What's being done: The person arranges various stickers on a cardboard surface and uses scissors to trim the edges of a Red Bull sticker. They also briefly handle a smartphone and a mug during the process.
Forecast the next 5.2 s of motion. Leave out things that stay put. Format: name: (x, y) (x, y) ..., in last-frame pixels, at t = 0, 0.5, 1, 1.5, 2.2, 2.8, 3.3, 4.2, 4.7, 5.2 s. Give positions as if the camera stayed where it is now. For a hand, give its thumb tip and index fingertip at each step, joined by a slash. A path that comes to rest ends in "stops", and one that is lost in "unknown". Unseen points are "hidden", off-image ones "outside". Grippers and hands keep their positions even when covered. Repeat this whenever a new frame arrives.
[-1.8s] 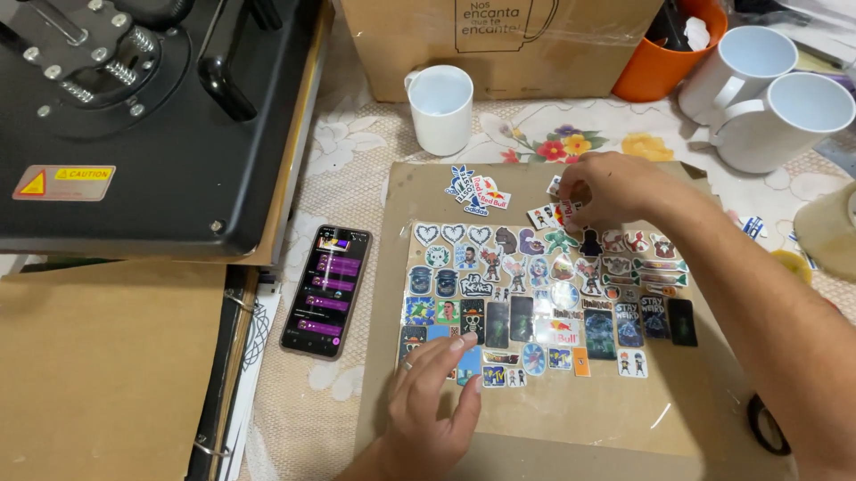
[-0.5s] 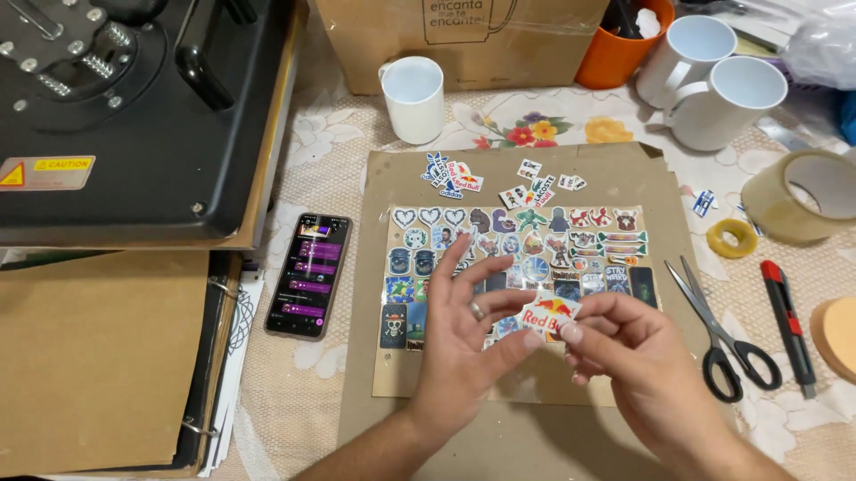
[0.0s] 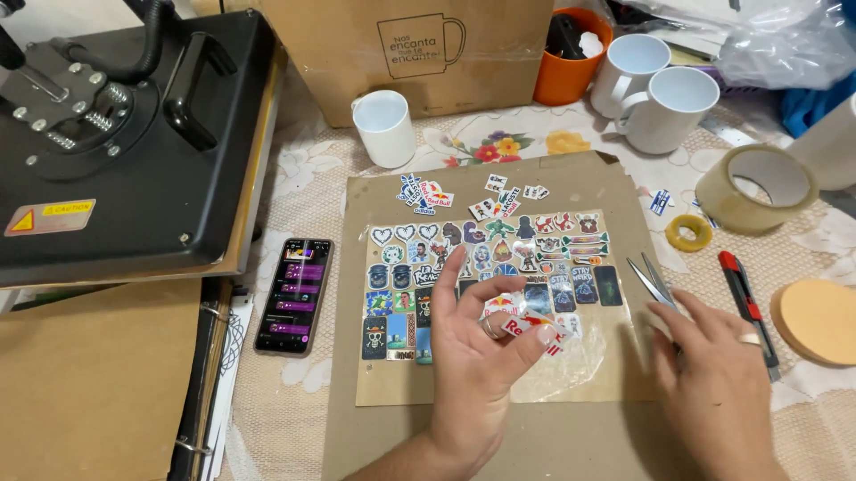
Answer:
Red Bull sticker: (536, 331) (542, 306) (545, 247) (536, 240) (543, 233) (544, 228) (525, 218) (517, 206) (579, 254) (535, 237)
black-handled scissors: (673, 310) (705, 334) (713, 213) (576, 268) (574, 253) (574, 252) (554, 252) (568, 270) (719, 247) (590, 267)
left hand: (548, 334)/(463, 250) (557, 305)/(471, 224) (574, 250)/(444, 144) (535, 237)/(394, 136) (539, 228)/(410, 144) (539, 224)/(417, 139) (522, 216)/(401, 129) (522, 209)/(387, 116) (586, 267)/(440, 87) (527, 231)/(377, 113)
right hand: (654, 336)/(651, 307) (698, 372)/(714, 323) (588, 272)/(644, 254) (525, 324)/(545, 292) (533, 280)/(541, 264) (527, 281)/(537, 252) (522, 289)/(544, 295) (554, 302)/(567, 309) (600, 278)/(642, 273) (541, 299)/(563, 287)

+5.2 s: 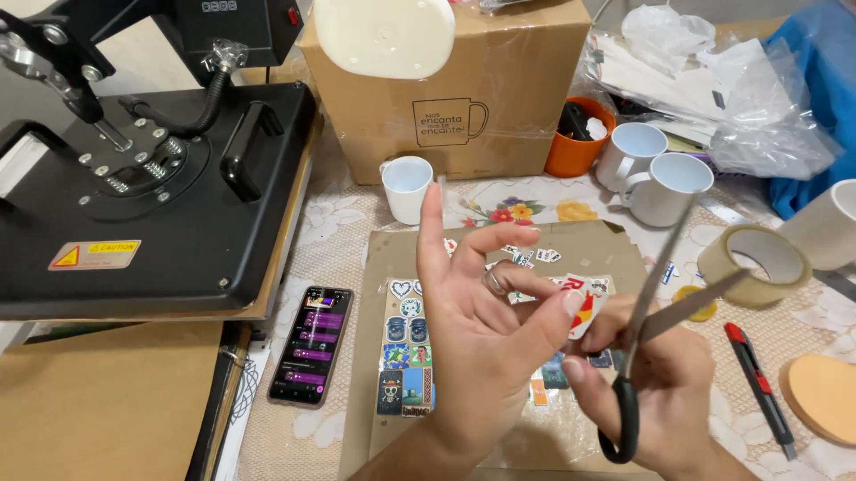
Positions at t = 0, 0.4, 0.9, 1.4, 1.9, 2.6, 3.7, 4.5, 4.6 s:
Red Bull sticker: (578, 306) (588, 311) (599, 312) (597, 309) (585, 295) (553, 294) (571, 301) stops
black-handled scissors: (633, 337) (612, 332) (615, 331) (613, 331) (605, 336) (597, 341) (610, 339) (646, 325) (622, 331)
left hand: (572, 301)/(437, 191) (576, 303)/(432, 197) (588, 304)/(453, 199) (585, 301)/(456, 197) (574, 293)/(446, 191) (568, 289)/(440, 185) (584, 294)/(472, 192) (589, 303)/(475, 194) (583, 303)/(464, 193)
right hand: (573, 361)/(593, 351) (563, 362)/(575, 351) (569, 358)/(579, 350) (574, 356)/(577, 354) (560, 357)/(582, 373) (558, 371)/(564, 376) (567, 361)/(583, 369) (585, 350)/(604, 349) (565, 360)/(586, 359)

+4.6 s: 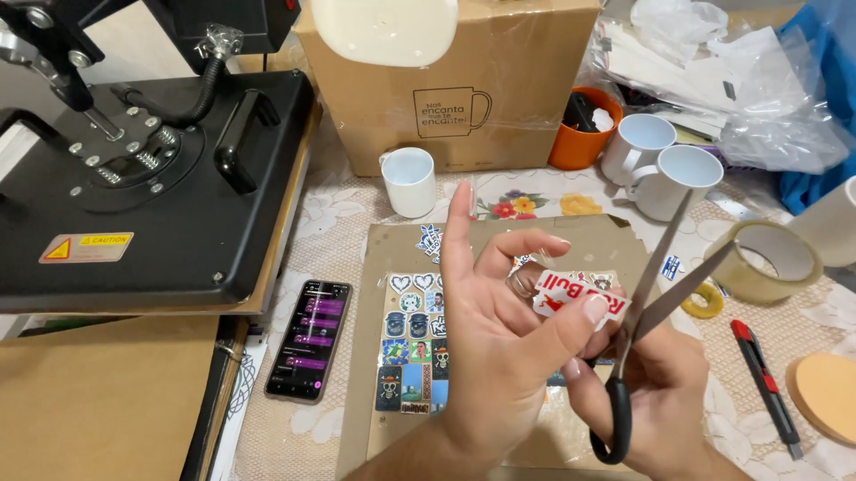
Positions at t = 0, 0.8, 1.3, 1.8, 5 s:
Red Bull sticker: (580, 298) (586, 298) (575, 285) (565, 274) hidden
black-handled scissors: (630, 333) (623, 329) (615, 332) (605, 335) hidden
left hand: (592, 306)/(468, 188) (598, 303)/(475, 188) (586, 295)/(470, 185) (578, 288)/(461, 180) (603, 319)/(544, 168)
right hand: (571, 361)/(592, 361) (570, 357)/(571, 325) (566, 356)/(588, 371) (560, 364)/(573, 373) unknown

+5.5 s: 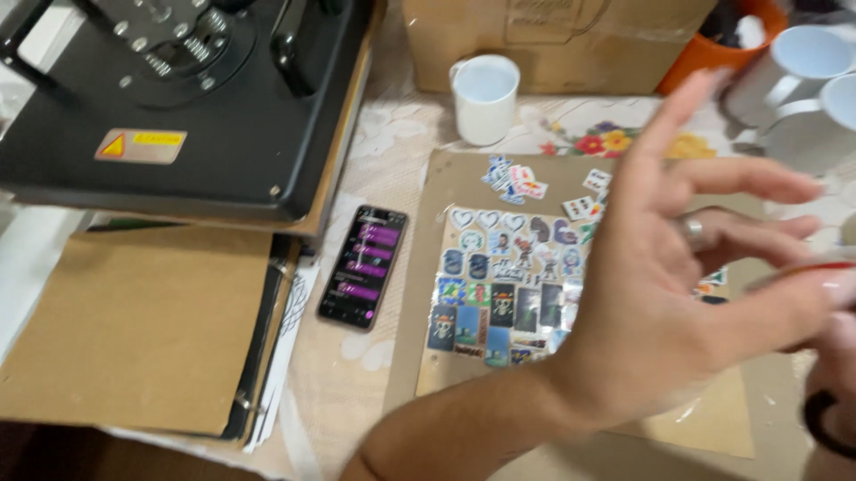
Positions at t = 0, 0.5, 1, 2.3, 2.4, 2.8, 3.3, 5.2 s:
Red Bull sticker: (802, 273) (818, 292) (824, 297) (823, 296) (820, 294) (802, 288) (785, 286) hidden
black-handled scissors: (829, 408) (797, 318) (810, 312) (814, 307) (810, 307) (810, 311) (813, 327) hidden
left hand: (820, 288)/(700, 83) (819, 289)/(643, 114) (835, 289)/(657, 120) (836, 285)/(668, 121) (833, 285)/(668, 123) (806, 280)/(662, 115) (795, 279)/(654, 105) (803, 300)/(686, 81)
right hand: (790, 331)/(763, 324) (705, 345)/(724, 283) (714, 332)/(734, 324) (723, 332)/(735, 286) (727, 331)/(735, 308) (719, 333)/(735, 323) (730, 360)/(765, 372) unknown

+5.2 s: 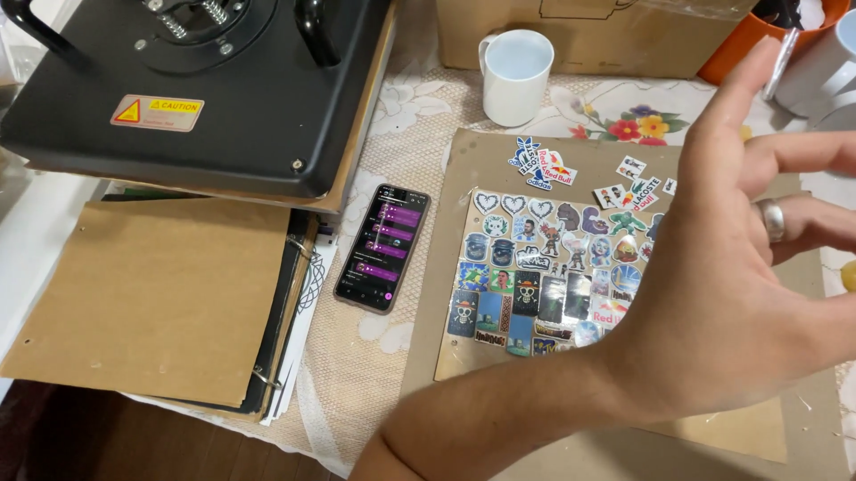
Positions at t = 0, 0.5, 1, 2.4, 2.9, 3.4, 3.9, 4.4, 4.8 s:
Red Bull sticker: hidden hidden outside outside (806, 186) (834, 210) outside outside outside
black-handled scissors: hidden hidden outside (847, 293) outside outside outside outside outside
left hand: outside/(766, 50) outside/(771, 55) outside/(745, 51) outside/(675, 98) (829, 214)/(622, 71) outside/(693, 47) outside/(829, 115) outside/(738, 136) outside/(728, 140)

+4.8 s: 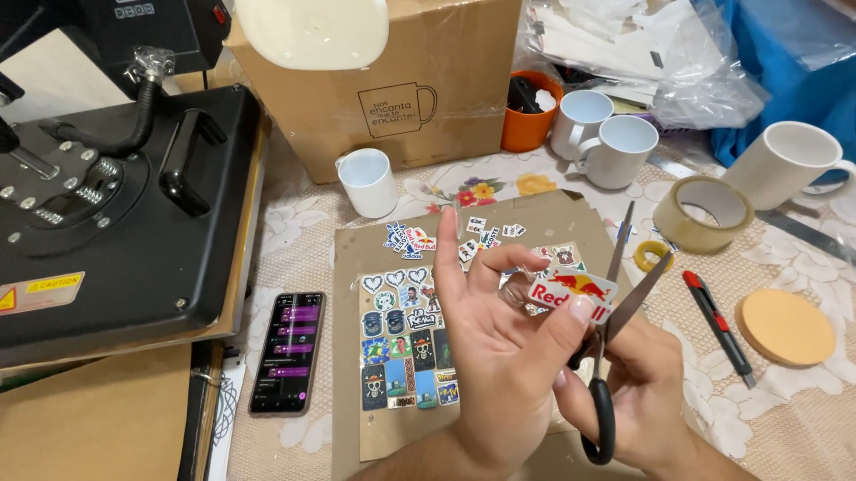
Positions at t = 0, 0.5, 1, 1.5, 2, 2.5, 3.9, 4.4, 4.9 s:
Red Bull sticker: (572, 294) (578, 294) (582, 291) (582, 282) (587, 280) (586, 280) (601, 325) (600, 323) (634, 301)
black-handled scissors: (602, 337) (606, 336) (607, 335) (600, 338) (598, 338) (599, 335) (615, 337) (657, 326) (770, 306)
left hand: (577, 304)/(449, 214) (581, 305)/(456, 214) (585, 305)/(456, 212) (584, 299)/(452, 205) (585, 297)/(457, 202) (582, 295)/(463, 200) (585, 311)/(488, 199) (590, 314)/(491, 191) (583, 279)/(465, 175)
right hand: (557, 363)/(557, 326) (561, 361)/(561, 329) (565, 363)/(574, 348) (559, 369)/(575, 370) (558, 369)/(575, 375) (558, 370)/(572, 373) (574, 361)/(579, 350) (606, 369)/(609, 356) (655, 310)/(694, 312)

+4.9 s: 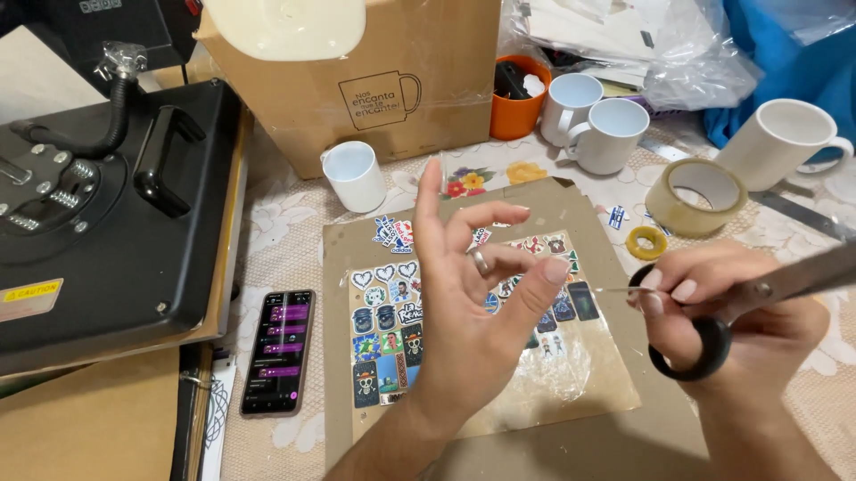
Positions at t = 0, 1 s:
Red Bull sticker: (619, 290) (514, 254)
black-handled scissors: (756, 291) (575, 280)
left hand: (561, 271)/(440, 166) (522, 260)/(377, 190)
right hand: (640, 298)/(680, 299) (522, 312)/(545, 311)

